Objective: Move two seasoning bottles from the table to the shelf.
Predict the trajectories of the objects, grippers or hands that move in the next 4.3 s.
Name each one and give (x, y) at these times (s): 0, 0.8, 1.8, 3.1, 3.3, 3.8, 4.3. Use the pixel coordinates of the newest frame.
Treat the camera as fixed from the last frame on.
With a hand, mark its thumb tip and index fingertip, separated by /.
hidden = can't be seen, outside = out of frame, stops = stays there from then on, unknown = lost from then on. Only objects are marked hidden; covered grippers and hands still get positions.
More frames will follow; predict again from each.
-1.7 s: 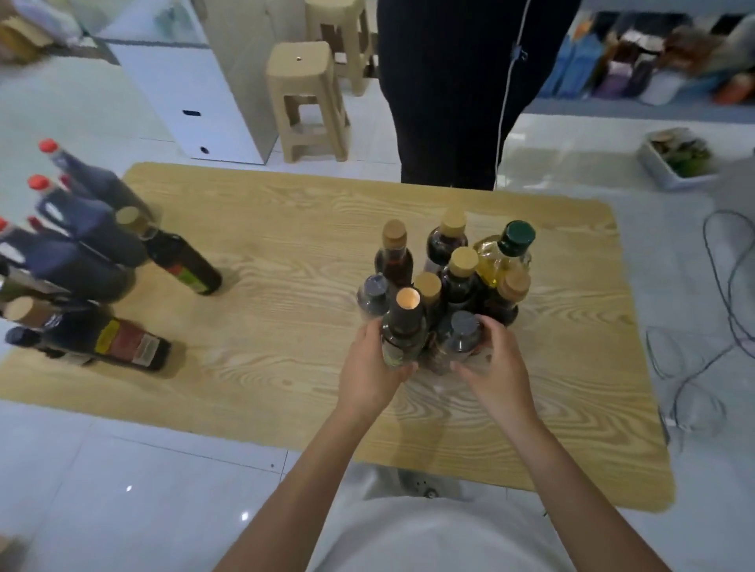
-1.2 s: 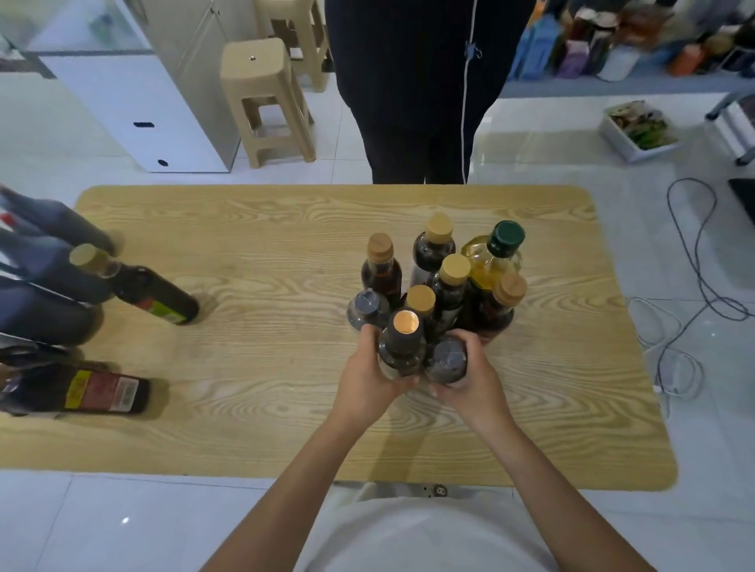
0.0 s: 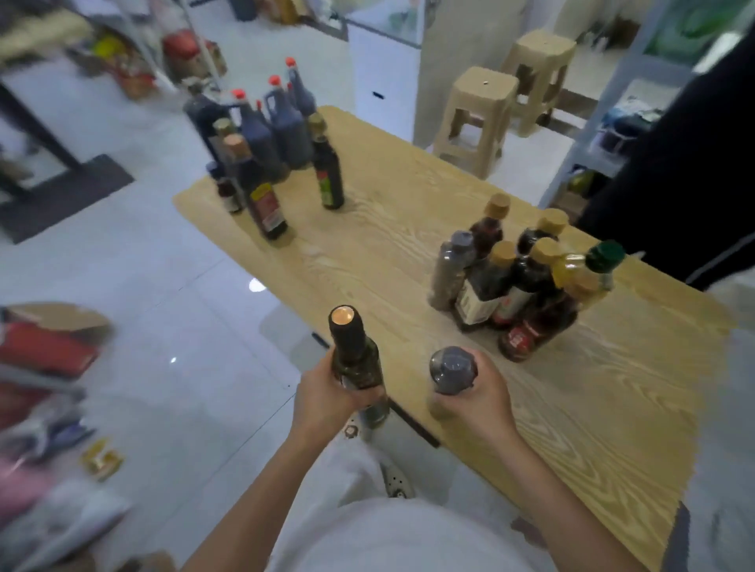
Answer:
tall green olive oil bottle: (357, 366) outside hidden hidden hidden hidden hidden
black shrink-wrapped sauce bottle: (452, 373) outside hidden hidden hidden hidden hidden
left hand: (380, 391)/(357, 357) outside unknown
right hand: (426, 398)/(448, 359) outside unknown

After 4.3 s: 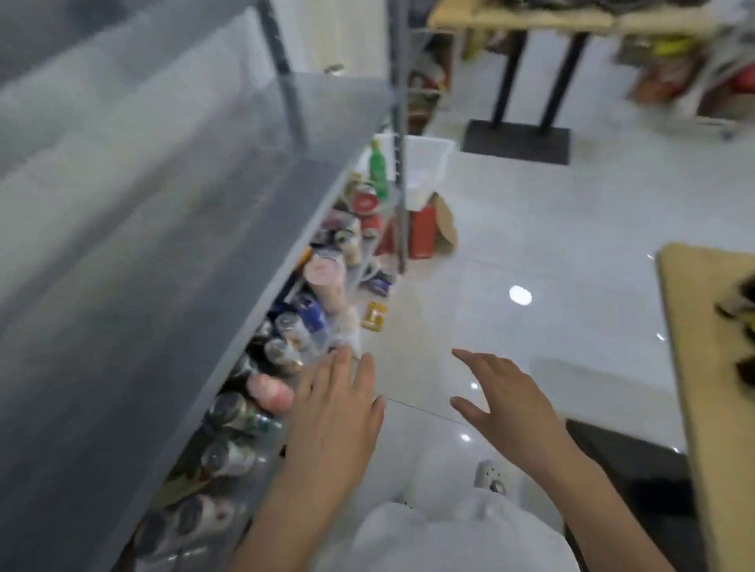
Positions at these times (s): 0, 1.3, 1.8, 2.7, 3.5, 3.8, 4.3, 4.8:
black shrink-wrapped sauce bottle: hidden outside outside outside outside (651, 525) (377, 294) (303, 77)
amber sesame oil bottle with red label: hidden outside outside outside outside outside (496, 263) (381, 20)
left hand: (381, 406)/(364, 362) outside outside outside outside (667, 514)/(647, 456) (398, 283)/(387, 239) (326, 54)/(296, 11)
right hand: (449, 390)/(451, 340) outside outside outside outside outside (489, 272)/(493, 232) (374, 3)/outside

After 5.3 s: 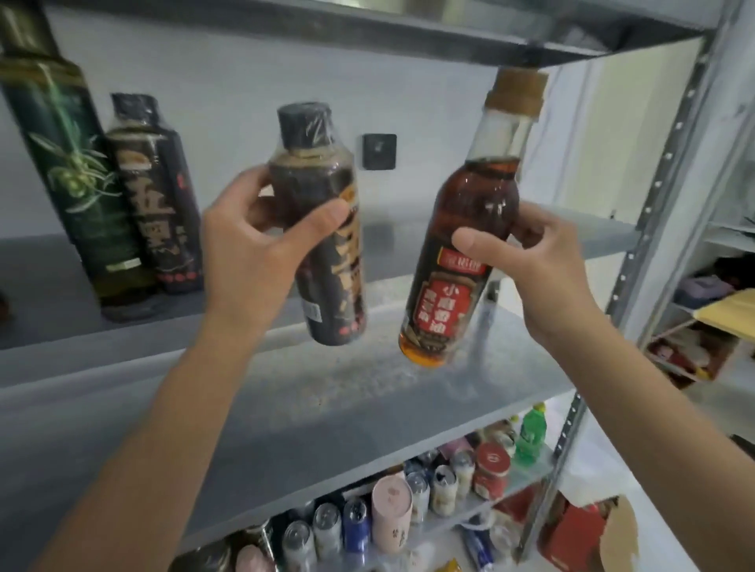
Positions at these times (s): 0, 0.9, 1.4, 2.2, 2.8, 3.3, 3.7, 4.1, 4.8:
black shrink-wrapped sauce bottle: (321, 226) (240, 194) (243, 194) hidden hidden hidden hidden hidden hidden
amber sesame oil bottle with red label: (467, 230) (299, 174) (296, 173) stops
left hand: (342, 198)/(312, 171) (269, 278)/(214, 225) (265, 275)/(229, 231) outside outside unknown
right hand: (454, 238)/(462, 212) (300, 236)/(302, 201) (293, 228)/(295, 214) outside unknown

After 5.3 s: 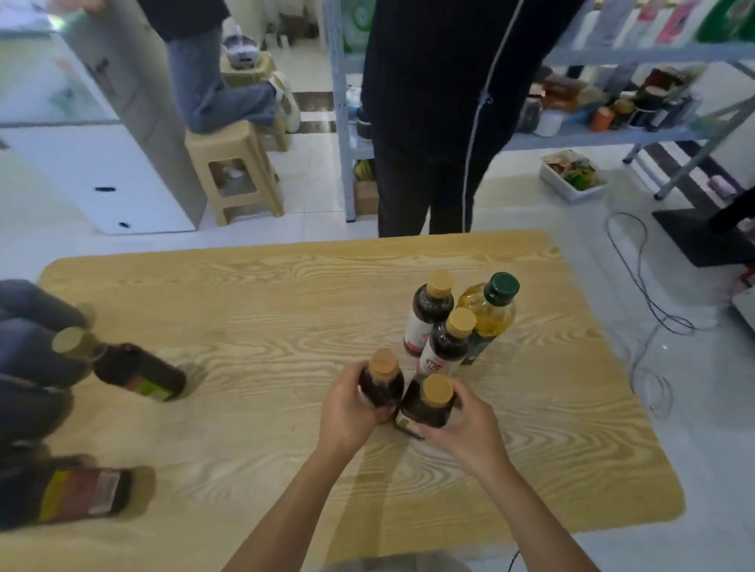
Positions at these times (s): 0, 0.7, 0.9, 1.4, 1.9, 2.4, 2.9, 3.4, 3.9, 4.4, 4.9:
amber sesame oil bottle with red label: (381, 381) outside outside hidden hidden hidden hidden hidden hidden hidden hidden
square soy sauce bottle with cream label: (426, 405) outside outside hidden hidden hidden hidden hidden hidden hidden hidden
left hand: (396, 405)/(379, 365) outside unknown
right hand: (405, 428)/(426, 384) outside unknown

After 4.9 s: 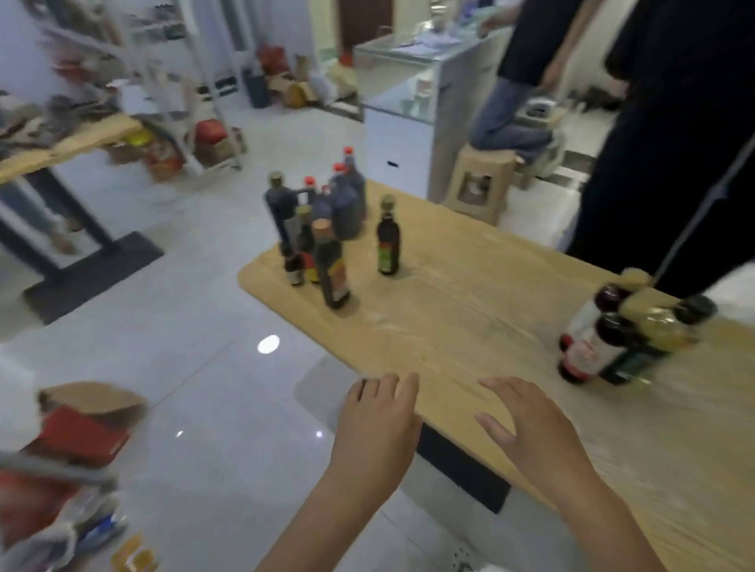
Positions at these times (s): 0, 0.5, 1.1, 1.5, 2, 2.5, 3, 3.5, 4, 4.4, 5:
round soy sauce bottle with white and red label: (598, 347) (598, 347) (598, 347) (604, 344) (572, 354) (471, 397) (255, 397) outside outside hidden hidden
yellow camellia oil bottle with green cap: (652, 340) (652, 340) (652, 340) (659, 331) (654, 375) (571, 401) (339, 370) outside outside hidden hidden
left hand: (421, 412)/(418, 371) (604, 399)/(602, 359) (623, 343)/(613, 301) (620, 346)/(610, 312) (600, 364)/(587, 330) (492, 396)/(469, 382) (268, 391)/(238, 385) outside unknown
right hand: (474, 411)/(476, 375) (697, 453)/(701, 421) (657, 370)/(712, 336) (622, 332)/(680, 316) (621, 382)/(676, 352) (553, 404)/(585, 359) (321, 382)/(332, 307) outside outside unknown

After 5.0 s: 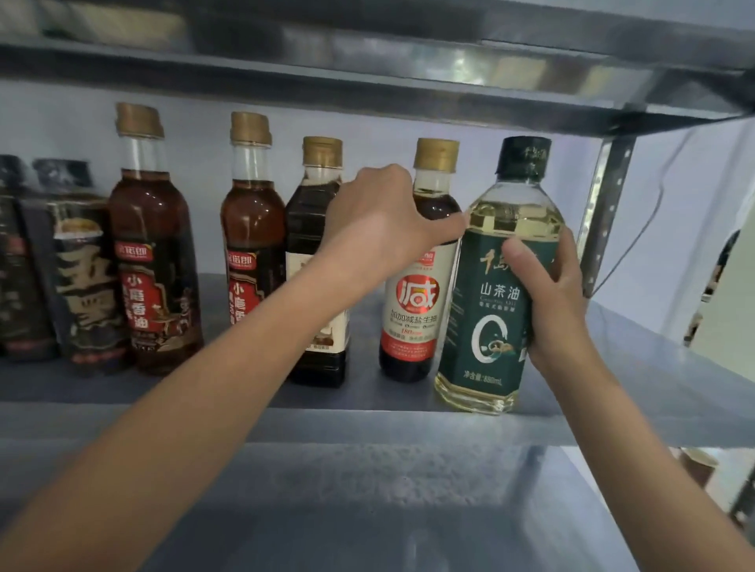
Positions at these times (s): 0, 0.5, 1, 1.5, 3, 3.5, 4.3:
yellow camellia oil bottle with green cap: (500, 280) (498, 273) (491, 266) (495, 267) hidden hidden hidden
left hand: (472, 211)/(421, 223) (442, 338)/(414, 272) (436, 335)/(393, 285) (395, 568)/(409, 534) unknown
right hand: (501, 245)/(521, 214) (482, 336)/(498, 291) (477, 326)/(488, 291) (493, 562)/(514, 514) unknown

